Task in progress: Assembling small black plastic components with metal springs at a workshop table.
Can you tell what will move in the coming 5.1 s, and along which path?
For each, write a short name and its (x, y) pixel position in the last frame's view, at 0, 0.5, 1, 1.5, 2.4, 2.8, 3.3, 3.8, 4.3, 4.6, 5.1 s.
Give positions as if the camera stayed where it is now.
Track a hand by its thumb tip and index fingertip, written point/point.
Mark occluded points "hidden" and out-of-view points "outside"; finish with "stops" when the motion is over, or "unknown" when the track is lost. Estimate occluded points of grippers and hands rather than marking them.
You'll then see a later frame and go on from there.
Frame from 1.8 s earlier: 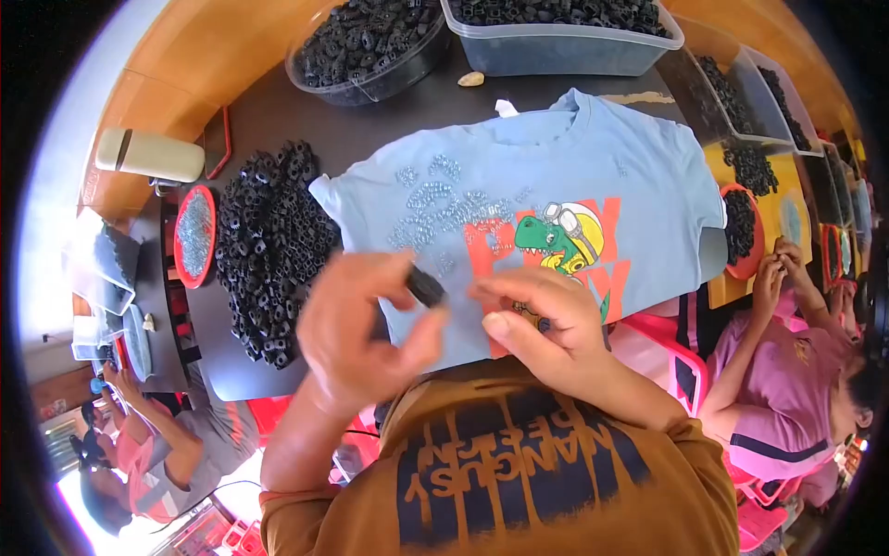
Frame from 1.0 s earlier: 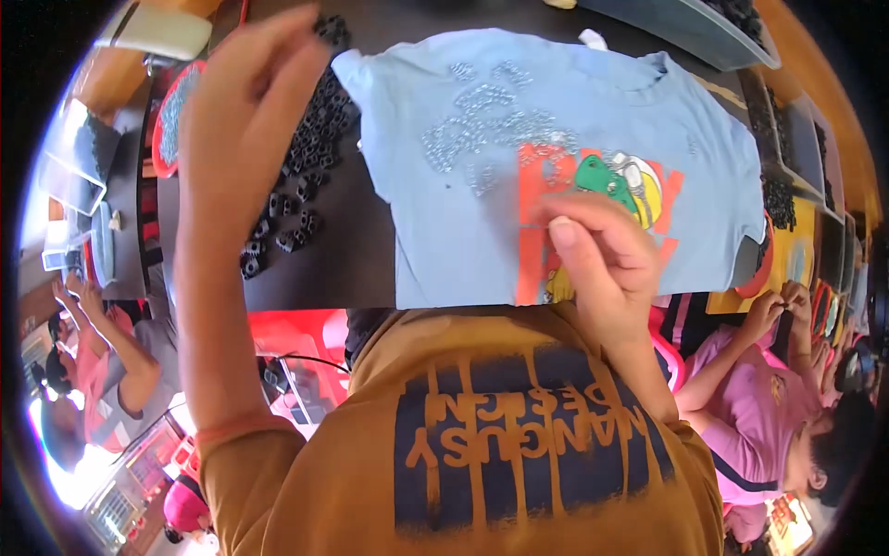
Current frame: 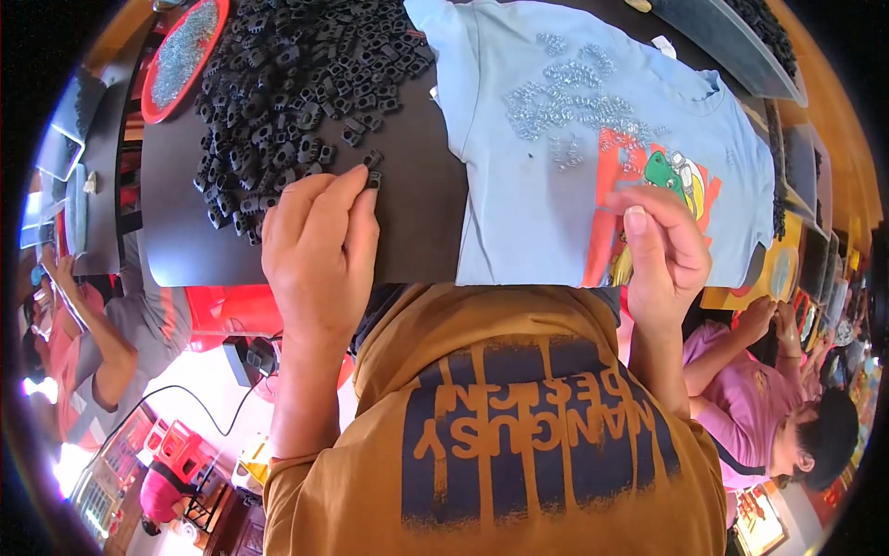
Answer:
small black plastic plunger: (374, 178) (378, 154) (495, 186) (377, 226) hidden hidden hidden hidden hidden hidden hidden
black plastic cord lock housing: hidden hidden hidden hidden hidden (618, 233) (602, 238) (607, 251) (659, 238) (670, 231) (695, 199)
left hand: (366, 198)/(361, 174) (375, 164)/(367, 150) (479, 203)/(474, 191) (349, 222)/(392, 193) (311, 177)/(307, 165) (601, 225)/(602, 211) (528, 108)/(526, 90) (599, 178)/(612, 168) (616, 184)/(633, 166) (601, 175)/(617, 160) (668, 155)/(664, 153)
right hand: (635, 215)/(623, 194) (622, 214)/(620, 201) (630, 216)/(624, 199) (633, 209)/(629, 195) (604, 225)/(614, 210) (601, 245)/(627, 212) (597, 246)/(621, 224) (600, 260)/(628, 236) (652, 249)/(670, 220) (665, 235)/(681, 209) (710, 208)/(696, 177)

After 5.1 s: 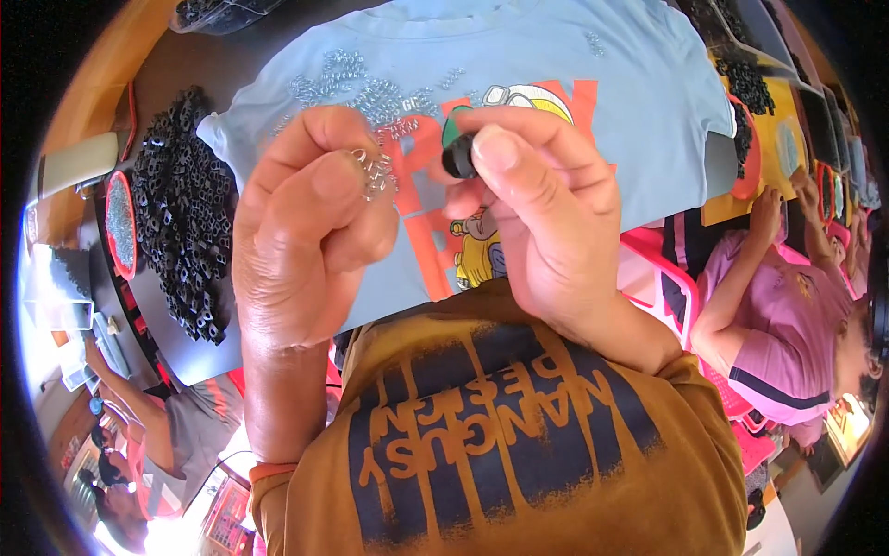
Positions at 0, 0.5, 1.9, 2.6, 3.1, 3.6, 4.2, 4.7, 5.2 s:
black plastic cord lock housing: (461, 156) (407, 232) (386, 240) (390, 242) (393, 244) (391, 234) (380, 246) (380, 268) (449, 171)
small metal spring: (376, 177) (378, 186) (371, 193) (367, 233) (373, 205) (365, 194) (349, 249) (387, 274) (447, 164)
small metal spring: (364, 163) (367, 169) (363, 180) (350, 226) hidden hidden hidden hidden hidden
left hand: (342, 159)/(365, 145) (335, 167)/(356, 148) (318, 187)/(334, 174) (301, 185)/(330, 232) (305, 211)/(342, 193) (339, 208)/(347, 172) (334, 260)/(333, 227) (350, 295)/(355, 226) (284, 262)/(327, 180)
right hand: (491, 152)/(458, 123) (425, 196)/(398, 183) (394, 221)/(387, 213) (415, 216)/(393, 219) (398, 233)/(382, 228) (391, 213)/(391, 213) (397, 218)/(373, 213) (407, 240)/(372, 226) (472, 190)/(444, 149)

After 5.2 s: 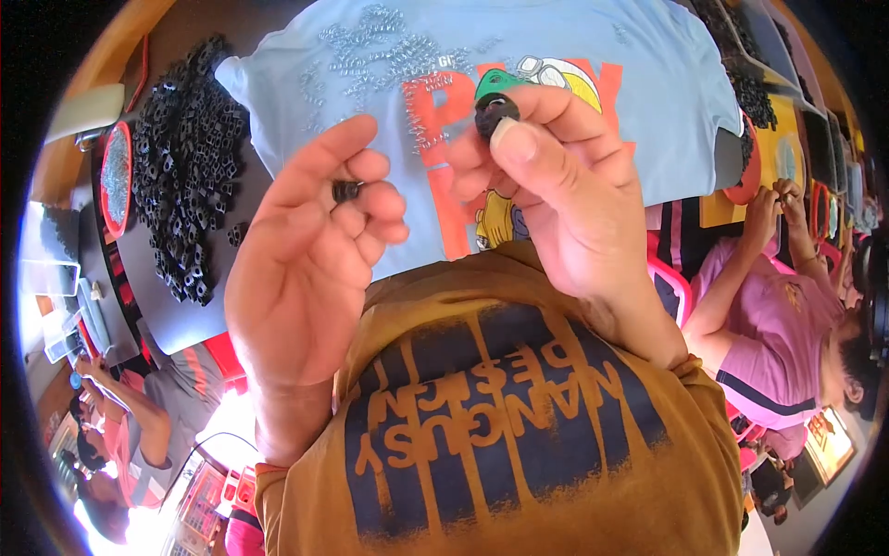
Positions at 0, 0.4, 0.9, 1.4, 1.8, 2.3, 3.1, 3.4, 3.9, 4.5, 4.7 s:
small black plastic plunger: (346, 190) (336, 213) (367, 248) (380, 247) (370, 254) (401, 266) hidden hidden hidden hidden hidden
black plastic cord lock housing: (496, 115) (457, 166) (423, 238) (417, 253) (422, 244) (438, 267) (445, 271) (425, 259) (403, 207) hidden hidden
small metal spring: (495, 108) (454, 161) (419, 236) (411, 253) (415, 242) hidden hidden hidden hidden hidden hidden
left hand: (304, 192)/(355, 122) (327, 228)/(326, 147) (351, 268)/(286, 159) (381, 266)/(308, 155) (361, 273)/(363, 246) (380, 277)/(385, 255) (418, 272)/(410, 237) (424, 273)/(401, 221) (405, 222)/(375, 166) (233, 26)/(223, 4) (316, 261)/(304, 236)
right hand: (521, 133)/(490, 97) (481, 189)/(452, 154) (453, 267)/(416, 221) (440, 275)/(406, 234) (440, 278)/(413, 238) (449, 292)/(432, 255) (463, 293)/(439, 280) (444, 271)/(422, 268) (442, 219)/(415, 216) (532, 144)/(518, 126) (523, 147)/(507, 129)

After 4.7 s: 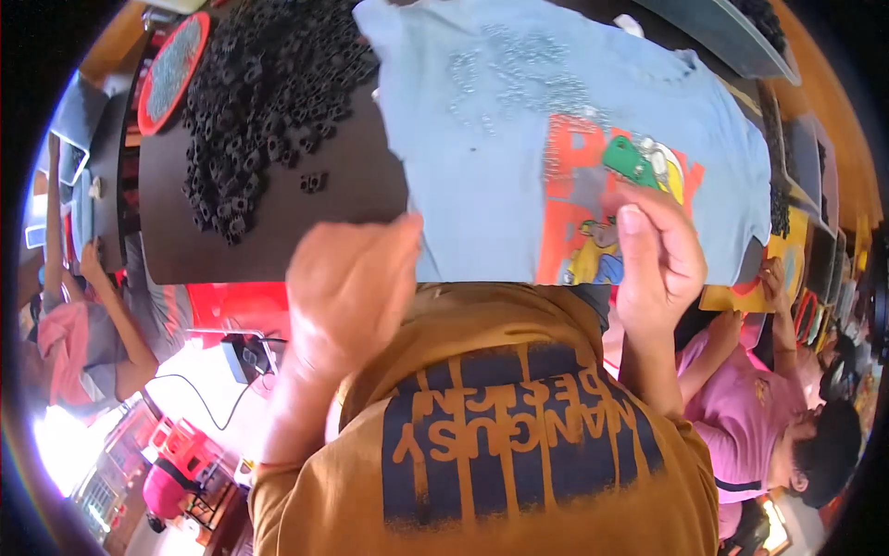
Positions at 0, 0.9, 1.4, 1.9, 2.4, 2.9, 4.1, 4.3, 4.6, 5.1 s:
black plastic cord lock housing: hidden hidden hidden hidden hidden hidden hidden hidden (498, 212) (446, 282)
pile of black plastic parts: (268, 100) (268, 100) (268, 100) (274, 70) (278, 70) (267, 124) (257, 135) stops
left hand: (399, 243)/(407, 214) (328, 256)/(322, 249) (250, 217)/(192, 192) (236, 171)/(193, 152) (267, 164)/(213, 144) (228, 197)/(214, 168) (335, 197)/(317, 170) (398, 194)/(381, 158) (462, 242)/(440, 202) (375, 301)/(354, 273)
right hand: (628, 212)/(621, 193) (665, 216)/(659, 199) (641, 214)/(638, 197) (605, 238)/(605, 217) (609, 232)/(609, 218) (621, 207)/(617, 195) (555, 224)/(551, 207) (546, 231)/(537, 215) (523, 257)/(522, 201) (459, 296)/(438, 264)

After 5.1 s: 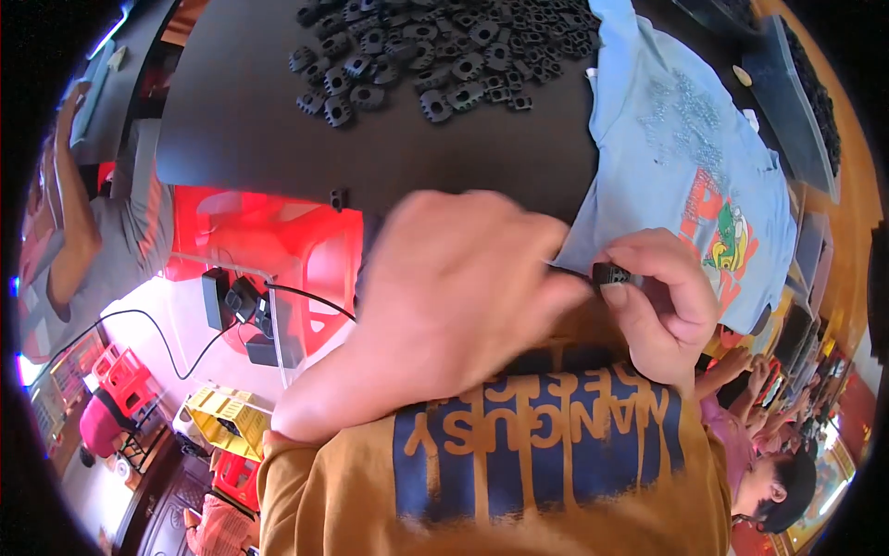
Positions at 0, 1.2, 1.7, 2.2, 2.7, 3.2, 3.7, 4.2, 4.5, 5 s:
black plastic cord lock housing: (611, 274) (723, 276) (728, 261) (717, 256) (727, 269) (698, 262) (678, 258) (675, 258) (683, 275) (686, 252)
small black plastic plunger: (338, 199) hidden hidden hidden hidden hidden hidden hidden (719, 223) (730, 243)
small metal spring: hidden (665, 154) (688, 188) (709, 237) (704, 250) (702, 252) (691, 256) (676, 255) (683, 275) (687, 251)
left hand: (538, 273)/(537, 235) (638, 157)/(648, 152) (683, 183)/(685, 177) (703, 231)/(711, 231) (695, 244)/(706, 244) (691, 247)/(706, 240) (671, 243)/(703, 238) (643, 253)/(687, 231) (639, 230)/(667, 185) (655, 237)/(685, 181)
right hand: (611, 290)/(619, 256) (716, 293)/(730, 268) (722, 278)/(733, 254) (711, 276)/(721, 248) (720, 284)/(730, 257) (675, 278)/(702, 244) (667, 262)/(694, 233) (662, 266)/(686, 242) (666, 284)/(690, 255) (676, 277)/(678, 247)

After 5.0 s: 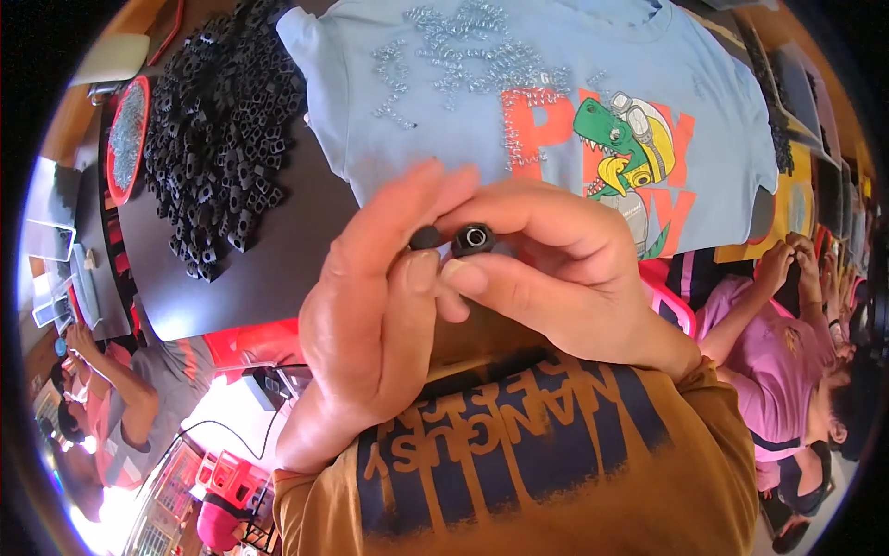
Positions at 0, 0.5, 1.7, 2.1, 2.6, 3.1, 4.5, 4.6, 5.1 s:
black plastic cord lock housing: (472, 240) (459, 244) (453, 252) (449, 256) (461, 235) (456, 248) hidden hidden hidden
small black plastic plunger: (425, 238) (415, 233) (426, 252) (431, 255) (438, 220) (444, 244) hidden hidden hidden
small metal spring: (475, 238) (459, 242) (439, 252) hidden hidden hidden hidden hidden hidden
left hand: (401, 258)/(407, 163) (403, 239)/(420, 188) (395, 262)/(409, 234) (391, 266)/(415, 244) (400, 235)/(416, 206) (420, 265)/(437, 211) unknown
right hand: (463, 283)/(449, 245) (451, 276)/(434, 239) (462, 272)/(454, 239) (457, 276)/(447, 249) (461, 255)/(455, 236) (467, 263)/(462, 253) outside unknown

